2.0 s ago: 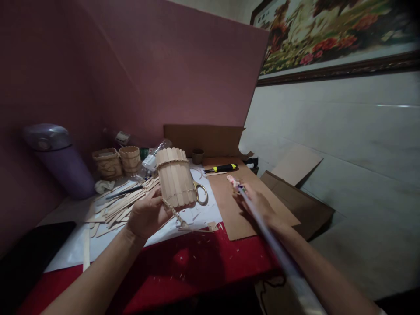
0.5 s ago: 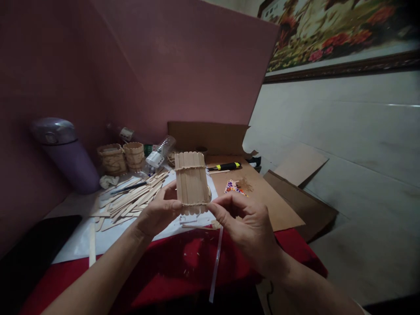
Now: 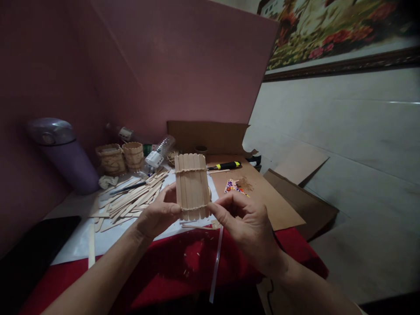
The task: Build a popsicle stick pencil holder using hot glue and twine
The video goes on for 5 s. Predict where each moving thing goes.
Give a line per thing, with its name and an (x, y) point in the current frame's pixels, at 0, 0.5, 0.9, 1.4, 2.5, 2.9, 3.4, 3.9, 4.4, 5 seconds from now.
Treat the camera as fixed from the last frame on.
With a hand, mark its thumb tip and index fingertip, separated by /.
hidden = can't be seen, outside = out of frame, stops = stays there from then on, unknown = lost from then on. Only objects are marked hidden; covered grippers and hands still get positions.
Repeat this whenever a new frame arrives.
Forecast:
popsicle stick pencil holder: (193, 186) (193, 189) (196, 187) (195, 186) (194, 188) (196, 188) (193, 183) (193, 183) (182, 176) (166, 166)
gold-handled scissors: (204, 190) (204, 190) (204, 190) (204, 190) (204, 190) (204, 190) (204, 190) (204, 190) (204, 190) (194, 185)
braided twine: (195, 207) (196, 210) (197, 207) (196, 207) (195, 209) (197, 209) (196, 203) (195, 204) (191, 191) (175, 180)
left hand: (183, 209)/(199, 187) (183, 210)/(200, 189) (184, 208)/(202, 189) (191, 207)/(202, 193) (190, 213)/(204, 190) (192, 211)/(203, 189) (193, 201)/(200, 188) (193, 201)/(200, 188) (185, 189)/(190, 177) (168, 181)/(172, 161)
right hand: (211, 203)/(215, 216) (211, 205)/(215, 217) (211, 204)/(216, 216) (205, 207)/(210, 217) (207, 214)/(204, 221) (207, 211)/(206, 221) (205, 209)/(206, 209) (202, 208)/(201, 212) (235, 199)/(233, 201) (191, 187)/(194, 177)

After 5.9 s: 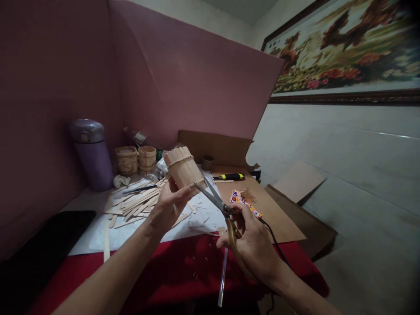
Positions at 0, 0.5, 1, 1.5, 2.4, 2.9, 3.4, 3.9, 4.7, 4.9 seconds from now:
popsicle stick pencil holder: (184, 171) (187, 172) (190, 173) (191, 174) (191, 175) (192, 175) (187, 172) (191, 173) (199, 178) (200, 178)
gold-handled scissors: (225, 211) (226, 210) (227, 212) (227, 213) (227, 214) (228, 215) (229, 196) (203, 206) (209, 203) (209, 203)
braided twine: (196, 184) (196, 187) (196, 190) (197, 191) (197, 190) (199, 192) (196, 184) (198, 188) (205, 196) (204, 196)
left hand: (193, 187)/(190, 171) (197, 191)/(193, 173) (197, 192)/(195, 174) (200, 193)/(198, 175) (199, 194)/(197, 175) (202, 195)/(198, 177) (190, 184)/(191, 169) (196, 188)/(194, 172) (204, 195)/(205, 180) (205, 196)/(205, 181)
right hand: (218, 234)/(229, 212) (215, 230)/(229, 210) (216, 233)/(228, 214) (215, 237)/(229, 220) (214, 234)/(227, 221) (215, 232)/(228, 221) (220, 206)/(230, 205) (204, 202)/(206, 199) (214, 200)/(212, 199) (215, 201)/(212, 201)

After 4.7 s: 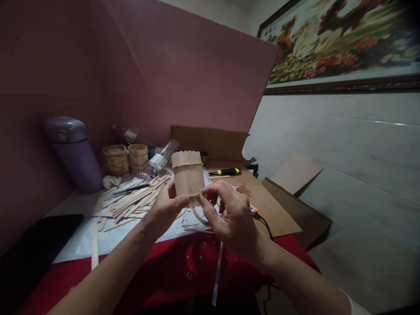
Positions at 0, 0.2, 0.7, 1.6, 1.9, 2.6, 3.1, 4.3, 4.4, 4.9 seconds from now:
popsicle stick pencil holder: (188, 176) (189, 176) (190, 179) (191, 177) (194, 177) (193, 181) (195, 182) stops
braided twine: (194, 195) (194, 195) (196, 192) (197, 187) (200, 187) (201, 188) (202, 189) stops
left hand: (193, 195)/(196, 178) (194, 196)/(196, 179) (188, 187)/(197, 179) (183, 180)/(177, 174) (196, 195)/(197, 195) (195, 195)/(196, 198) (196, 195)/(197, 200) (192, 194)/(194, 196) (192, 194)/(194, 198) (200, 201)/(201, 203)
right hand: (205, 199)/(202, 198) (205, 200)/(202, 200) (210, 196)/(208, 190) (192, 196)/(202, 174) (197, 197)/(207, 174) (194, 199)/(203, 177) (196, 199)/(204, 178) (196, 201)/(204, 178) stops

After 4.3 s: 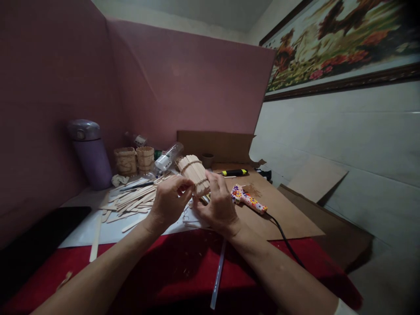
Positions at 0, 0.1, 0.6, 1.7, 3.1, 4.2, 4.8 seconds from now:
braided twine: (200, 183) (200, 183) (202, 183) (199, 182) (196, 192) (198, 189) (197, 188)
left hand: (191, 186)/(192, 188) (191, 185)/(193, 189) (197, 190)/(199, 194) (198, 181)/(199, 170) (195, 185)/(203, 175) (200, 188)/(198, 173) (196, 186)/(199, 175)
right hand: (196, 195)/(203, 170) (196, 196)/(203, 170) (194, 195)/(202, 171) (195, 198)/(198, 179) (206, 193)/(203, 195) (204, 191)/(201, 194) (203, 189)/(203, 188)

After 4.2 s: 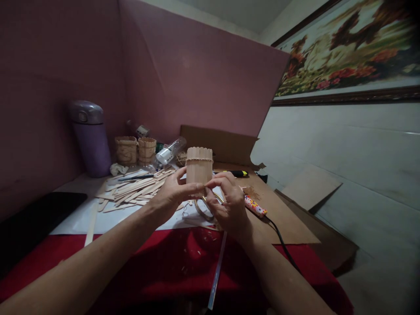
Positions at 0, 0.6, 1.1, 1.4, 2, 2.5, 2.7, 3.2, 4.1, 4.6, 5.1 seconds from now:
left hand: (206, 185)/(203, 170) (202, 182)/(205, 172) (204, 185)/(204, 174) (204, 187)/(203, 175) (203, 183)/(208, 174) (204, 186)/(204, 172) (205, 185)/(204, 173) (203, 186)/(204, 175) (205, 187)/(205, 177) stops

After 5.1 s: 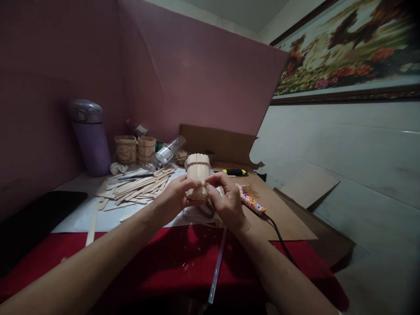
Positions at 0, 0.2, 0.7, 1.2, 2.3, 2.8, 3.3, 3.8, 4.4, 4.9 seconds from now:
popsicle stick pencil holder: (198, 177) (198, 175) (198, 173) (199, 172) (200, 172) (193, 166) (194, 167) stops
left hand: (204, 184)/(206, 178) (205, 184)/(205, 176) (205, 183)/(205, 172) (205, 182)/(206, 172) (203, 179)/(206, 171) (201, 176)/(198, 168) (203, 178)/(198, 168) stops
right hand: (208, 185)/(207, 184) (207, 184)/(206, 185) (208, 185)/(207, 185) (210, 185)/(207, 184) (221, 168)/(213, 170) (205, 179)/(208, 171) (206, 182)/(208, 172) stops

